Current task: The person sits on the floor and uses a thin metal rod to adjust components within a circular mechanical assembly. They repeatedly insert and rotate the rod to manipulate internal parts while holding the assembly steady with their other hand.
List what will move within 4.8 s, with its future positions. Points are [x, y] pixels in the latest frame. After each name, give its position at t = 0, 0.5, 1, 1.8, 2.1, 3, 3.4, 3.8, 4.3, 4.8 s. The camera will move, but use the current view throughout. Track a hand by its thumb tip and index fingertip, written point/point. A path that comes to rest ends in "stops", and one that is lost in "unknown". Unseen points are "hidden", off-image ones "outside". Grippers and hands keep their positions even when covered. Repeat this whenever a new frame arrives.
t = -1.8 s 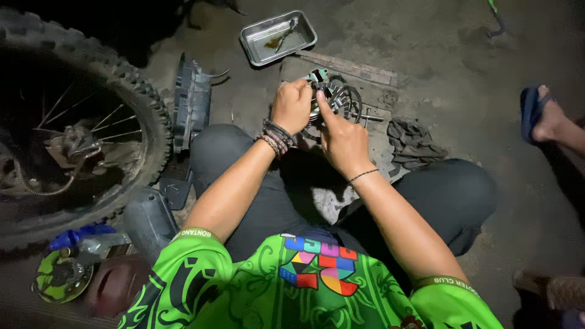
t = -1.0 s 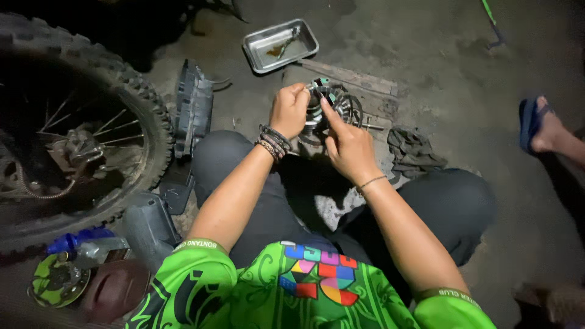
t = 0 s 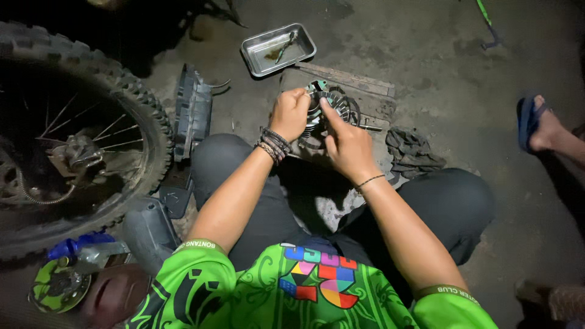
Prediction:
left hand: [305, 97]/[306, 108] [304, 95]/[304, 107] [304, 95]/[304, 106] [299, 92]/[301, 104] [300, 92]/[301, 104] [296, 89]/[296, 103] [301, 91]/[301, 105] stops

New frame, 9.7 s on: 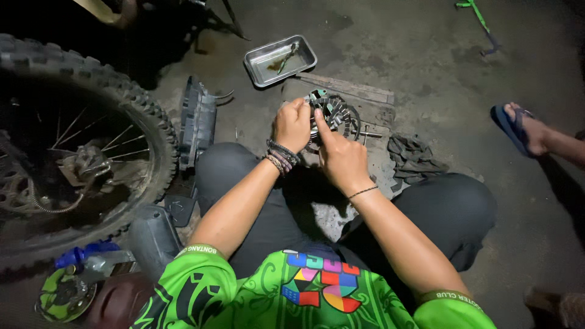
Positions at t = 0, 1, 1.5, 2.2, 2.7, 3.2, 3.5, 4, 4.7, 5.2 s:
thin dark metal rod: [316, 108] [329, 103] [321, 105] [321, 105] [322, 104] [321, 105] [321, 104] [335, 102] [343, 100] [324, 107]
right hand: [326, 148]/[315, 113] [339, 141]/[333, 104] [332, 146]/[320, 110] [330, 147]/[320, 111] [331, 146]/[322, 109] [330, 147]/[320, 111] [328, 148]/[320, 111] [343, 137]/[338, 101] [350, 131]/[347, 98] [336, 144]/[327, 109]

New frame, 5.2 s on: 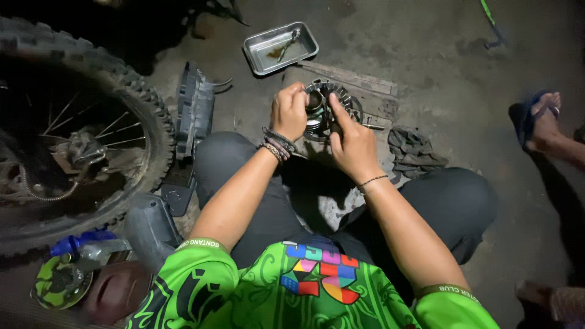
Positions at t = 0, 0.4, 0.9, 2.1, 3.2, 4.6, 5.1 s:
thin dark metal rod: [327, 96] [326, 96] [325, 95] [351, 89] [348, 87] [325, 93] [325, 93]
left hand: [300, 94]/[303, 106] [304, 96]/[307, 106] [307, 96]/[308, 103] [297, 91]/[301, 104] [313, 99]/[317, 103] [291, 87]/[294, 99] [300, 92]/[306, 103]
right hand: [338, 135]/[331, 98] [336, 135]/[328, 97] [331, 135]/[326, 99] [358, 122]/[356, 86] [351, 121]/[352, 84] [334, 139]/[327, 97] [335, 134]/[326, 97]

